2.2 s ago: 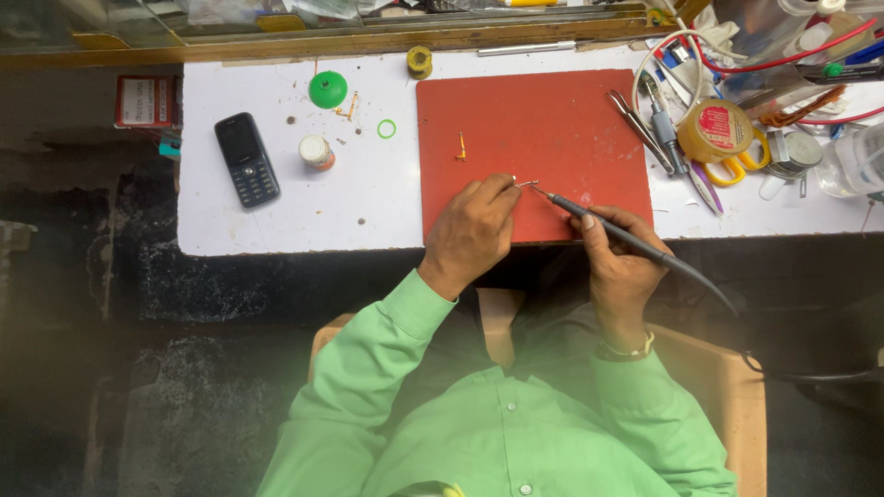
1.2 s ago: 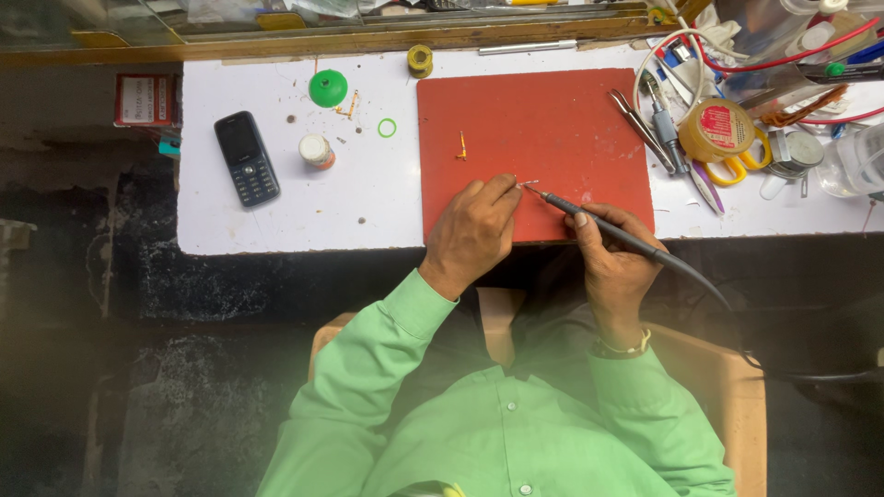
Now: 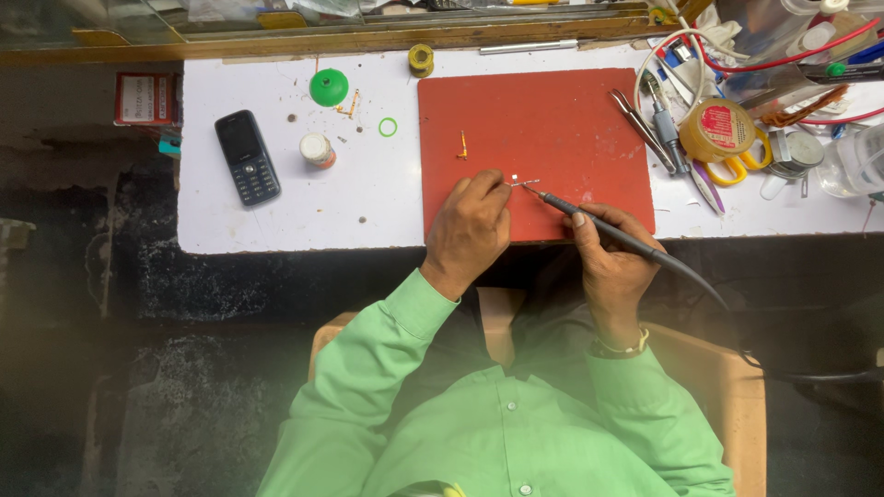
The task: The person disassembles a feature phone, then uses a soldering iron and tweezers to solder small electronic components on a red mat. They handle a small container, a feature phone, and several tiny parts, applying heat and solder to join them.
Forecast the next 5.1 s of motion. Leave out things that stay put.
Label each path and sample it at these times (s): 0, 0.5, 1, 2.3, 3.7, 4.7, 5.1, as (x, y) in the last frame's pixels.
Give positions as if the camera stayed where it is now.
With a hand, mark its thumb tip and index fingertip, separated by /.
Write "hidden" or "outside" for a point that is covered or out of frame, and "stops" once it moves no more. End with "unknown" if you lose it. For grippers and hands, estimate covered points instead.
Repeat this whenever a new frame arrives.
left hand: (498, 203)/(508, 187) (497, 203)/(507, 187) (492, 193)/(500, 184) (492, 184)/(513, 179) (492, 184)/(512, 178) (510, 187)/(511, 182) (511, 187)/(509, 180)

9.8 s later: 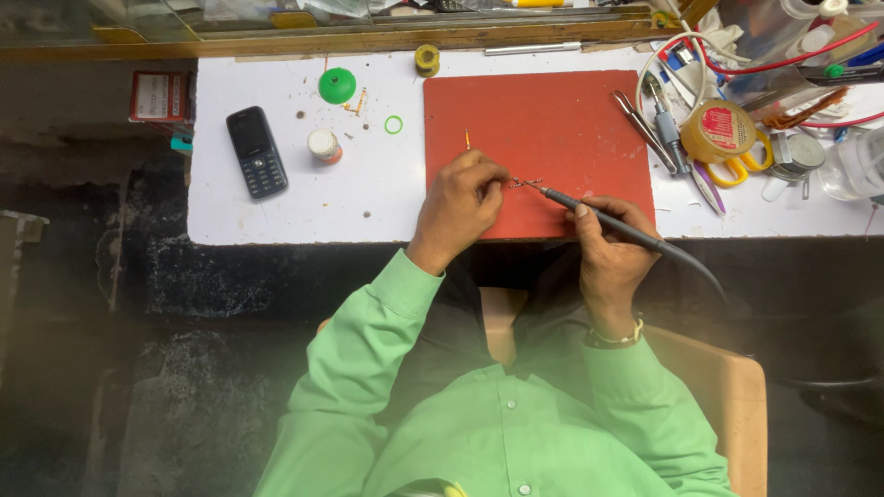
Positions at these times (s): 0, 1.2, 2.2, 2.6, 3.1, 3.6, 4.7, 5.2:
soldering iron: (605, 220) (603, 226) (703, 283) (708, 283) (718, 282) (705, 282) (688, 283) (685, 282)
left hand: (496, 181)/(505, 178) (508, 184)/(515, 180) (514, 149)/(508, 148) (576, 96)/(570, 97) (580, 88)/(575, 90) (539, 109)/(540, 117) (522, 147)/(533, 158) (516, 144)/(531, 158)
right hand: (582, 206)/(587, 202) (583, 212)/(589, 208) (693, 269)/(702, 255) (702, 275)/(712, 261) (712, 275)/(721, 261) (697, 274)/(708, 260) (678, 273)/(685, 260) (674, 274)/(683, 260)

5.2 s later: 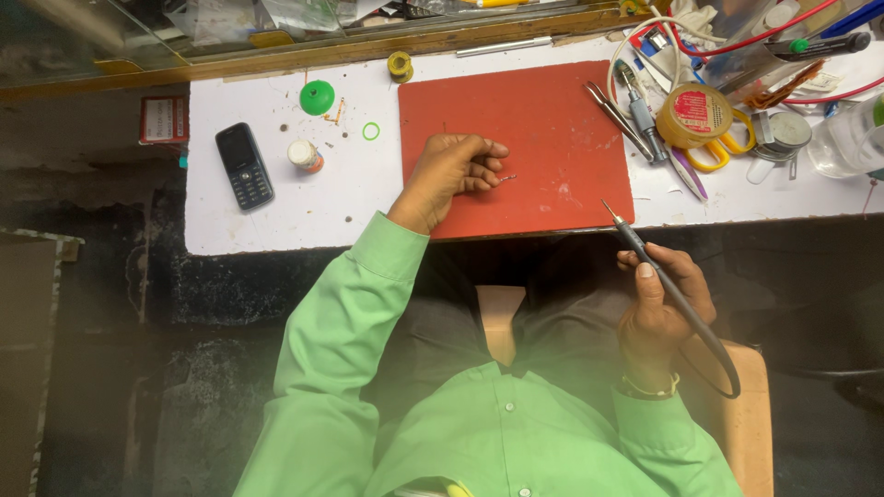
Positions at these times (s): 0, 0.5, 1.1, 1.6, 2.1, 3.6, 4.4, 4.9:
soldering iron: (655, 269) (653, 269) (652, 267) (658, 269) (657, 268) (483, 237) (540, 189) (553, 185)
left hand: (483, 141)/(500, 153) (486, 142)/(497, 154) (482, 141)/(498, 155) (486, 154)/(506, 154) (491, 190)/(506, 167) (505, 241)/(512, 253) (495, 185)/(484, 185) (495, 185)/(484, 180)
right hand: (644, 261)/(652, 247) (642, 262)/(647, 246) (640, 261)/(646, 245) (645, 261)/(651, 247) (644, 262)/(652, 248) (511, 298)/(529, 250) (567, 221)/(580, 205) (591, 216)/(603, 204)

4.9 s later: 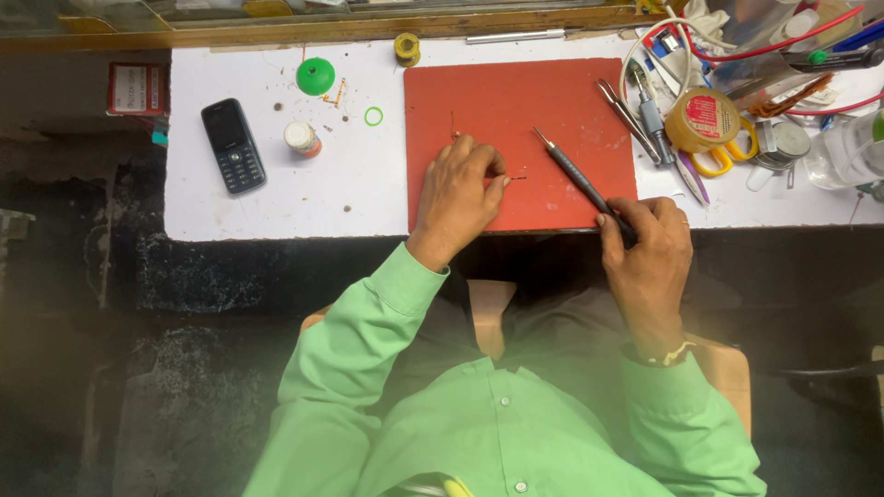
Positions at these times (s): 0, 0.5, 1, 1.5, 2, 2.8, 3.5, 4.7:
small thin circuit strip: (514, 178) (512, 180) (512, 166) (503, 160) (498, 155) (497, 156) (497, 152) (501, 167)
metal tweezers: (630, 120) (630, 120) (623, 113) (623, 111) (572, 179) (566, 176) (568, 177) (587, 226)
left hand: (505, 179)/(494, 174) (502, 181)/(493, 175) (499, 171)/(498, 154) (495, 163)/(493, 156) (490, 161)/(486, 155) (492, 162)/(488, 157) (489, 156)/(486, 148) (489, 166)/(488, 155)
right hand: (601, 216)/(614, 204) (626, 162)/(641, 149) (618, 128)/(630, 125) (629, 117)/(634, 123) (581, 184)/(584, 175) (577, 182)/(579, 174) (579, 182)/(580, 175) (573, 226)/(580, 208)

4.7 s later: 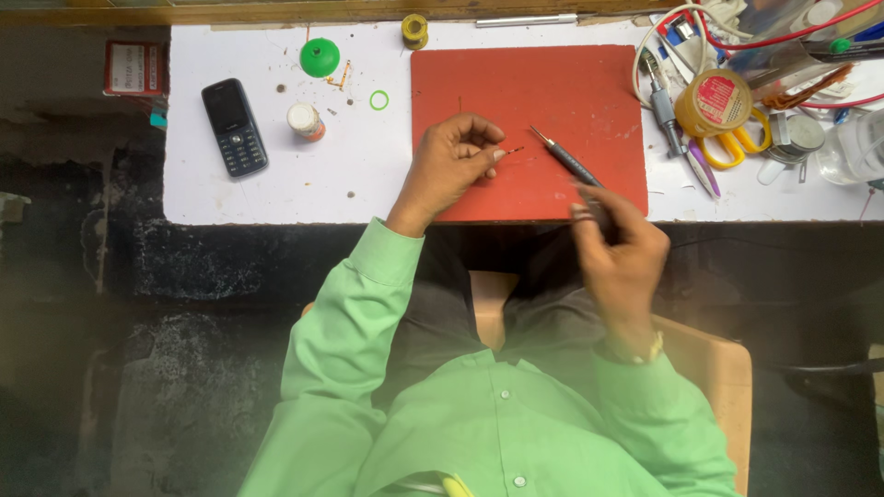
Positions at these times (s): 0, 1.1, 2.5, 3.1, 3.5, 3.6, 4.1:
metal tweezers: (597, 214) (591, 177) (571, 196) (565, 189) stops
right hand: (583, 213)/(591, 195) (561, 194)/(550, 184) (571, 206)/(574, 178) (571, 195)/(574, 176) stops

